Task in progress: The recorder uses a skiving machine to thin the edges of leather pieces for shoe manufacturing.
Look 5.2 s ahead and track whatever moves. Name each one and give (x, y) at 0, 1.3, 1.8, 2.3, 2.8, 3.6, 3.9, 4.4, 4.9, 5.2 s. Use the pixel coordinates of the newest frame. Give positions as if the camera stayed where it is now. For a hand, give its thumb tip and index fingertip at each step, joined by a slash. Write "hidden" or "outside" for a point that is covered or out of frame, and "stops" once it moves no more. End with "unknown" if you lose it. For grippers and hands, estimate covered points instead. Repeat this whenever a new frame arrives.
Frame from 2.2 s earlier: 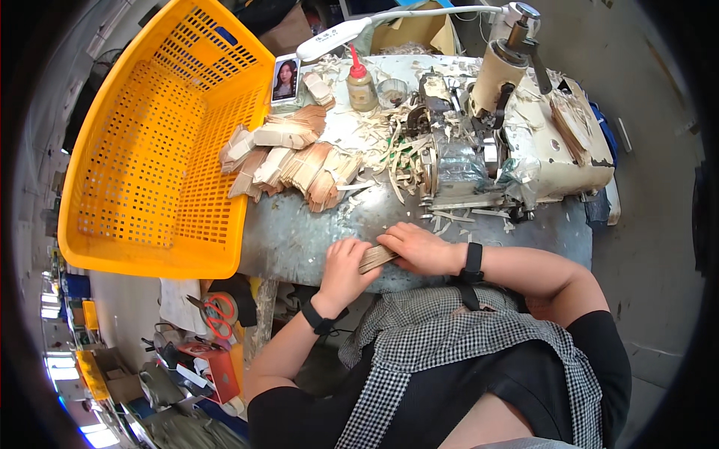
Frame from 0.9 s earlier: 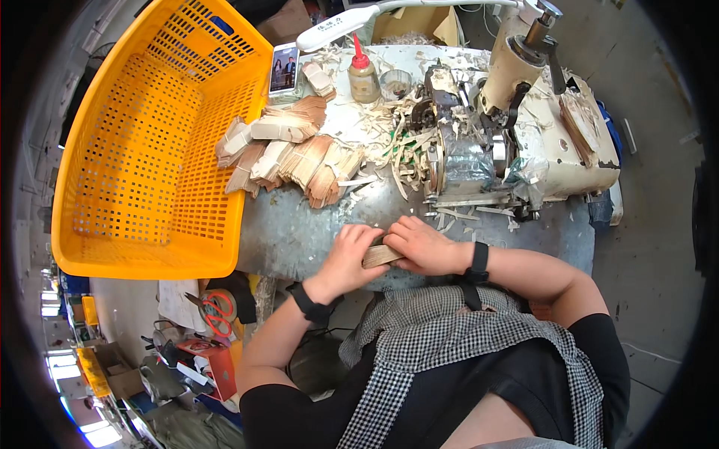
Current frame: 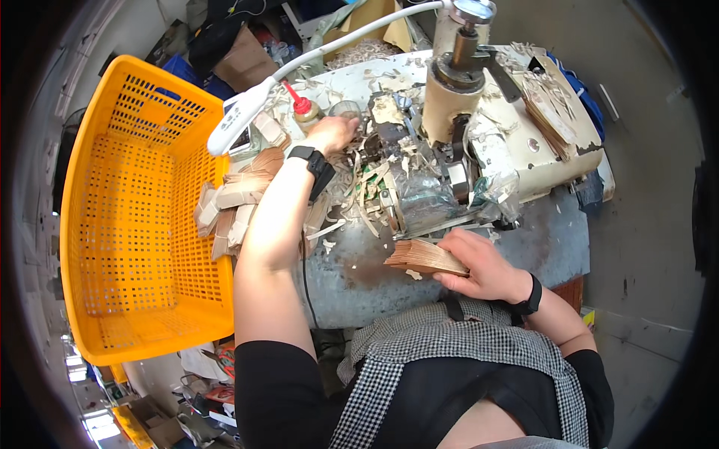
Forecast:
stack of tan leather pieces: (427, 258) (423, 262) (414, 234) (426, 219) (423, 218) (415, 223) (432, 218) (411, 209) stops
left hand: (356, 122)/(347, 126) (413, 250)/(407, 247) (400, 212)/(401, 218) (417, 194)/(412, 201) (417, 183)/(414, 189) (413, 193)/(408, 201) (426, 189)/(420, 196) (398, 177)/(399, 189) (403, 177)/(402, 189) (404, 179)/(404, 189)
right hand: (439, 278)/(441, 252) (468, 122)/(460, 95) (477, 159)/(477, 150) (476, 186)/(469, 156) (469, 191)/(475, 171) (481, 179)/(480, 167) (477, 182)/(475, 171) (479, 177)/(496, 167) (469, 194)/(478, 174) (477, 188)/(475, 173)

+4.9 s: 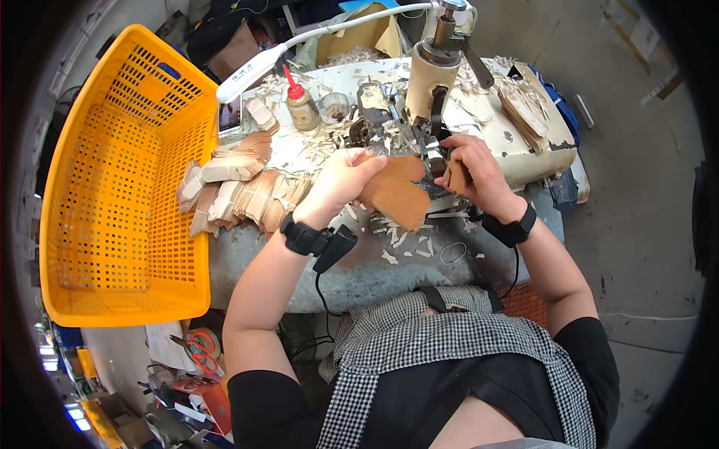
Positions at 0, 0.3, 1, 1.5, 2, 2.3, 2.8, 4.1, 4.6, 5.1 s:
stack of tan leather pieces: (393, 189) (394, 188) (394, 189) (414, 193) (393, 194) (404, 200) (405, 198) (403, 198) (391, 189) (402, 195)
left hand: (385, 157)/(383, 170) (385, 158)/(384, 170) (388, 159)/(380, 167) (413, 167)/(402, 175) (394, 166)/(387, 174) (401, 174)/(393, 184) (399, 175)/(393, 181) (403, 172)/(389, 178) (394, 168)/(380, 175) (398, 172)/(383, 177)
right hand: (446, 180)/(455, 159) (453, 175)/(452, 157) (452, 176)/(451, 157) (455, 170)/(457, 154) (448, 171)/(460, 156) (452, 170)/(466, 150) (451, 175)/(460, 152) stops

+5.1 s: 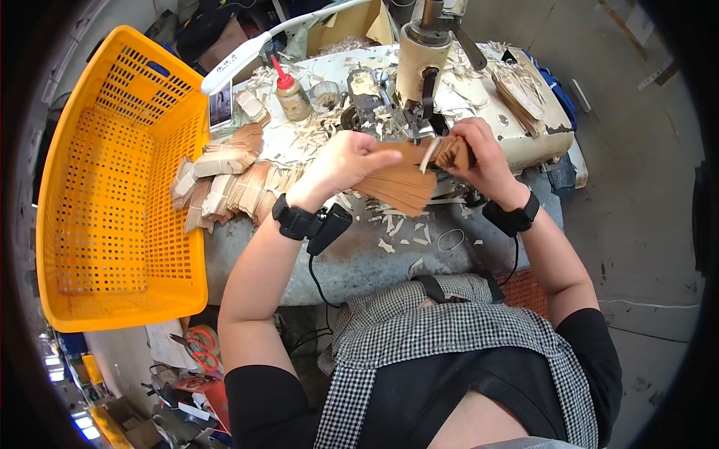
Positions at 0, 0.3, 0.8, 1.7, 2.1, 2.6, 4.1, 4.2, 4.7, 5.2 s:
stack of tan leather pieces: (395, 182) (380, 181) (387, 176) (379, 181) (385, 183) (386, 185) (504, 145) (512, 138) (474, 148) (466, 149)
left hand: (390, 158)/(376, 164) (384, 157)/(369, 166) (389, 153)/(370, 164) (386, 160)/(368, 164) (392, 158)/(375, 165) (393, 160)/(377, 168) (384, 157)/(375, 169) (380, 155)/(372, 168) (391, 145)/(379, 155) (383, 145)/(375, 145)
right hand: (451, 168)/(453, 134) (454, 170)/(460, 136) (452, 167)/(457, 133) (451, 169)/(455, 136) (453, 168)/(457, 137) (457, 165)/(457, 135) (502, 134)/(478, 117) (494, 137)/(485, 116) (462, 158)/(463, 130) (461, 165)/(462, 132)

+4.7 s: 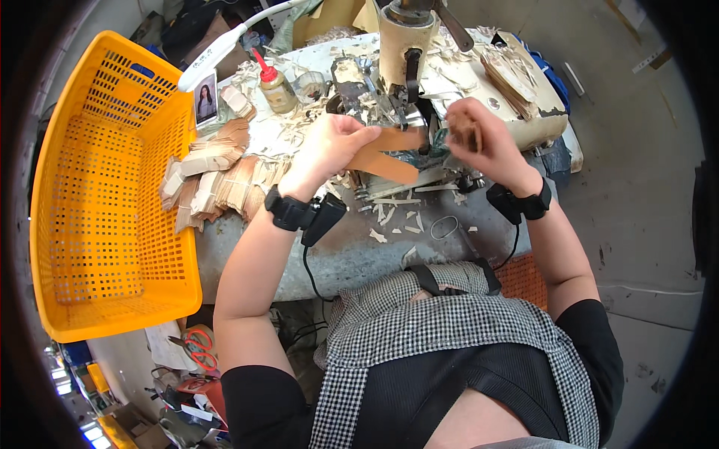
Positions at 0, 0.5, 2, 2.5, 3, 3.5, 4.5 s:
stack of tan leather pieces: (465, 132) (457, 134) (445, 197) (404, 180) (397, 188) (380, 190) (372, 183)
single leather piece with cream backing: hidden hidden hidden hidden hidden (430, 209) (452, 170)
left hand: (379, 132)/(367, 143) (371, 132)/(362, 134) (465, 192)/(472, 194) (417, 168)/(429, 166) (395, 168)/(406, 159) (396, 186)/(397, 168) (401, 191)/(394, 173)
right hand: (453, 143)/(453, 115) (452, 150)/(452, 117) (447, 174)/(428, 172) (442, 233)/(434, 224) (456, 215)/(443, 219) (442, 202)/(438, 207) (443, 183)/(436, 167)

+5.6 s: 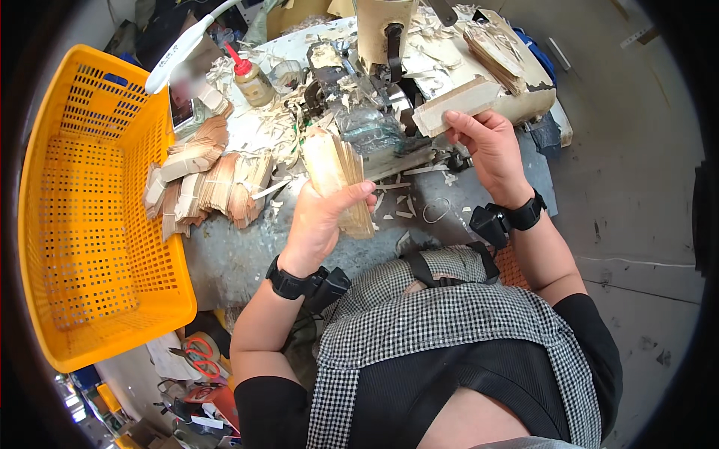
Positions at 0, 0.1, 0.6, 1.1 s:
stack of tan leather pieces: (338, 182) (341, 183) (372, 194) (397, 199)
single leather piece with cream backing: (456, 107) (455, 109) (420, 160) (397, 190)
left hand: (367, 186)/(360, 170) (371, 187)/(363, 171) (366, 167)/(394, 167) (396, 184)/(413, 177)
right hand: (452, 115)/(447, 115) (452, 118)/(447, 117) (424, 175)/(412, 161) (411, 194)/(413, 169)

